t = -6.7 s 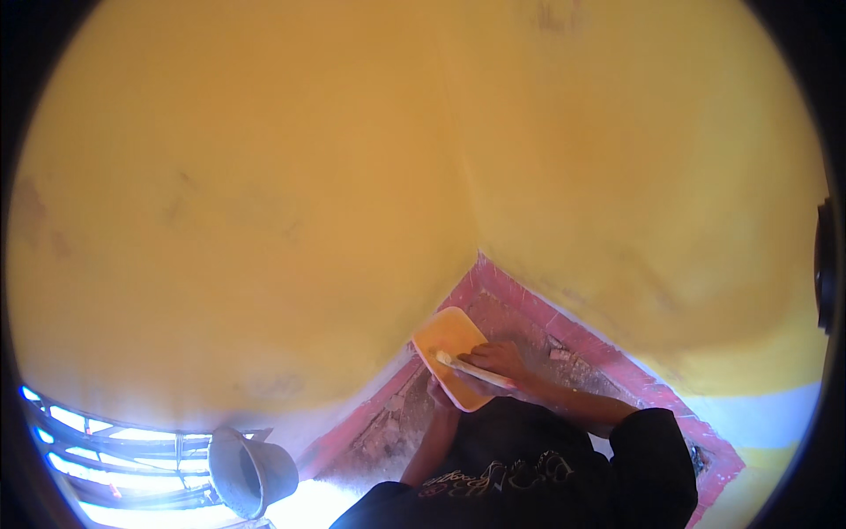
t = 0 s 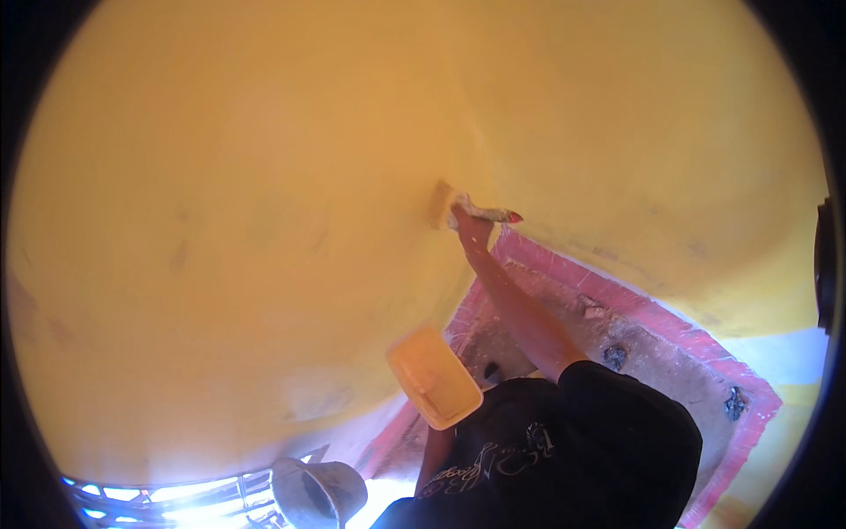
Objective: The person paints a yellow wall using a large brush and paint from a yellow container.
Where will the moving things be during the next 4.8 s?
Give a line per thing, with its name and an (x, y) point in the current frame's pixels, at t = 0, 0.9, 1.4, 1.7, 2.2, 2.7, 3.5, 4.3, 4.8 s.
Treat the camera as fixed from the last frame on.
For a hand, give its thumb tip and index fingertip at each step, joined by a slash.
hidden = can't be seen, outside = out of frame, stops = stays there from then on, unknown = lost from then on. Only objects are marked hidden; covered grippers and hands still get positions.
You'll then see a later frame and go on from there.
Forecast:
large paintbrush with red-tipped handle: (471, 212) (413, 100) (446, 204) (388, 114) (475, 209) (271, 100) (341, 55) (426, 107) (448, 96)
rectangular yellow paint container: (434, 377) (445, 383) (434, 376) (429, 379) (428, 381) (424, 382) (419, 384) (414, 379) (413, 375)
right hand: (454, 204)/(461, 202) (379, 86)/(383, 88) (430, 194)/(431, 197) (348, 103)/(356, 103) (463, 202)/(472, 198) (216, 91)/(227, 99) (307, 61)/(319, 64) (395, 102)/(406, 99) (419, 89)/(434, 85)

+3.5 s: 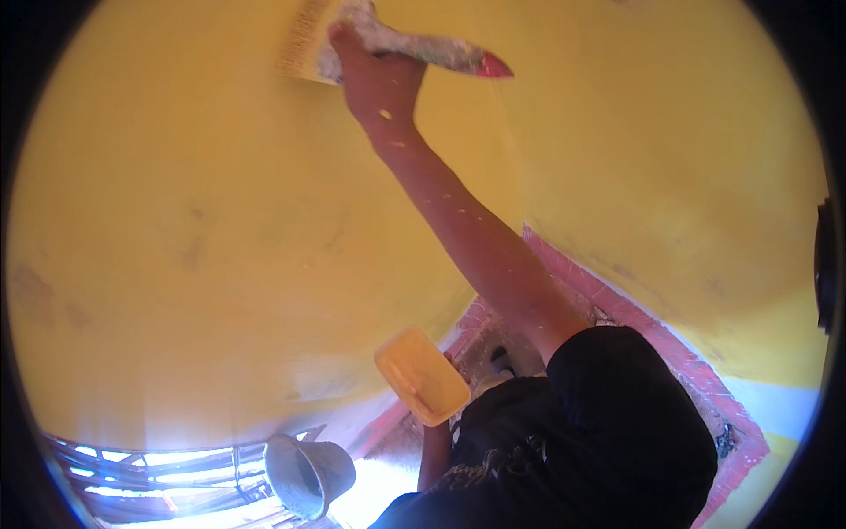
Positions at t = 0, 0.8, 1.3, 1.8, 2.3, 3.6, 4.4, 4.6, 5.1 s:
large paintbrush with red-tipped handle: (385, 38) (469, 101) (493, 92) (525, 170) (436, 32) (486, 32) outside (495, 142) outside
rectangular yellow paint container: (422, 377) (418, 372) (418, 368) (428, 357) (431, 356) (432, 351) (433, 346) (433, 348) (428, 335)
left hand: (412, 379)/(435, 357) (405, 377)/(431, 352) (403, 374)/(430, 347) (414, 362)/(441, 337) (418, 359)/(442, 335) (416, 354)/(444, 330) (419, 353)/(448, 330) (419, 354)/(450, 330) (413, 334)/(450, 320)
right hand: (347, 41)/(360, 46) (437, 92)/(449, 90) (464, 81)/(480, 79) (507, 160)/(510, 162) (392, 22)/(404, 30) (448, 21)/(472, 15) outside (464, 127)/(475, 125) outside

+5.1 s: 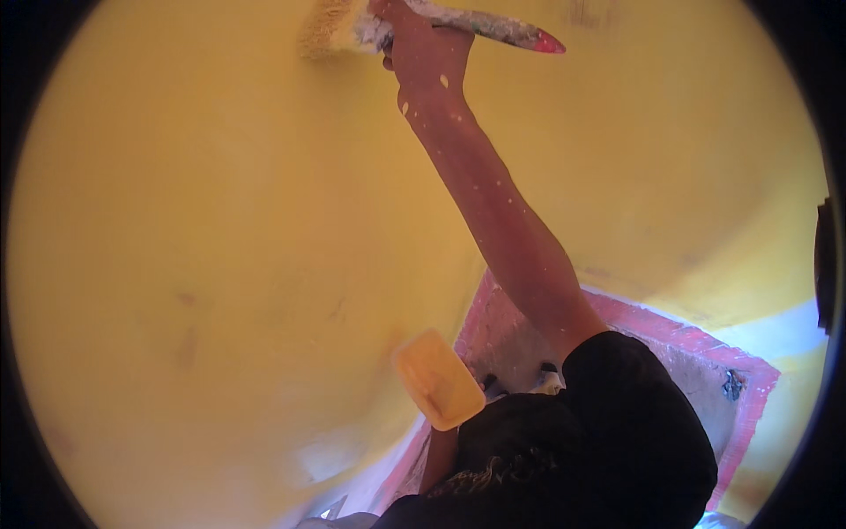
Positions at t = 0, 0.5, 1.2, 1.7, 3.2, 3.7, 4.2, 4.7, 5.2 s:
large paintbrush with red-tipped handle: (423, 13) (473, 238) (483, 251) (389, 187) (477, 241) (501, 323) (513, 307) (528, 286) (570, 252)
rectangular yellow paint container: (438, 380) (430, 386) (454, 393) hidden (438, 388) (481, 343) (493, 317) (514, 305) (531, 296)
left hand: (422, 382)/(454, 360) (414, 392)/(442, 368) (444, 403)/(464, 369) unknown
right hand: (388, 22)/(400, 26) (453, 231)/(464, 224) (466, 242)/(468, 240) (358, 170)/(351, 177) (457, 233)/(460, 230) (496, 332)/(497, 329) (513, 314)/(516, 306) (524, 296)/(532, 288) (553, 267)/(552, 246)

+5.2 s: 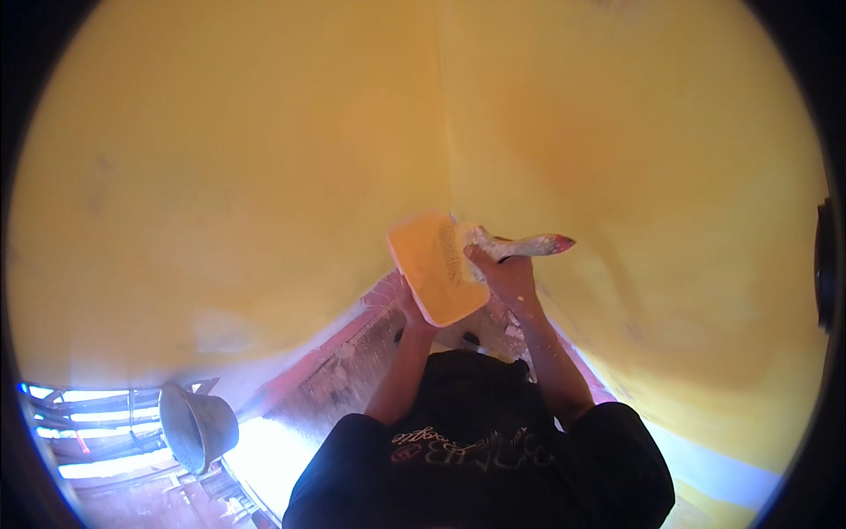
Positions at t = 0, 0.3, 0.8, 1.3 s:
large paintbrush with red-tipped handle: (498, 247) (516, 237) (479, 282) (478, 193)
rectangular yellow paint container: (438, 268) (440, 265) (437, 280) (389, 272)
left hand: (427, 280)/(425, 251) (447, 278)/(432, 251) (404, 284)/(432, 268) (352, 277)/(374, 256)
right hand: (471, 251)/(484, 231) (484, 240)/(492, 221) (460, 288)/(464, 278) (463, 179)/(471, 182)

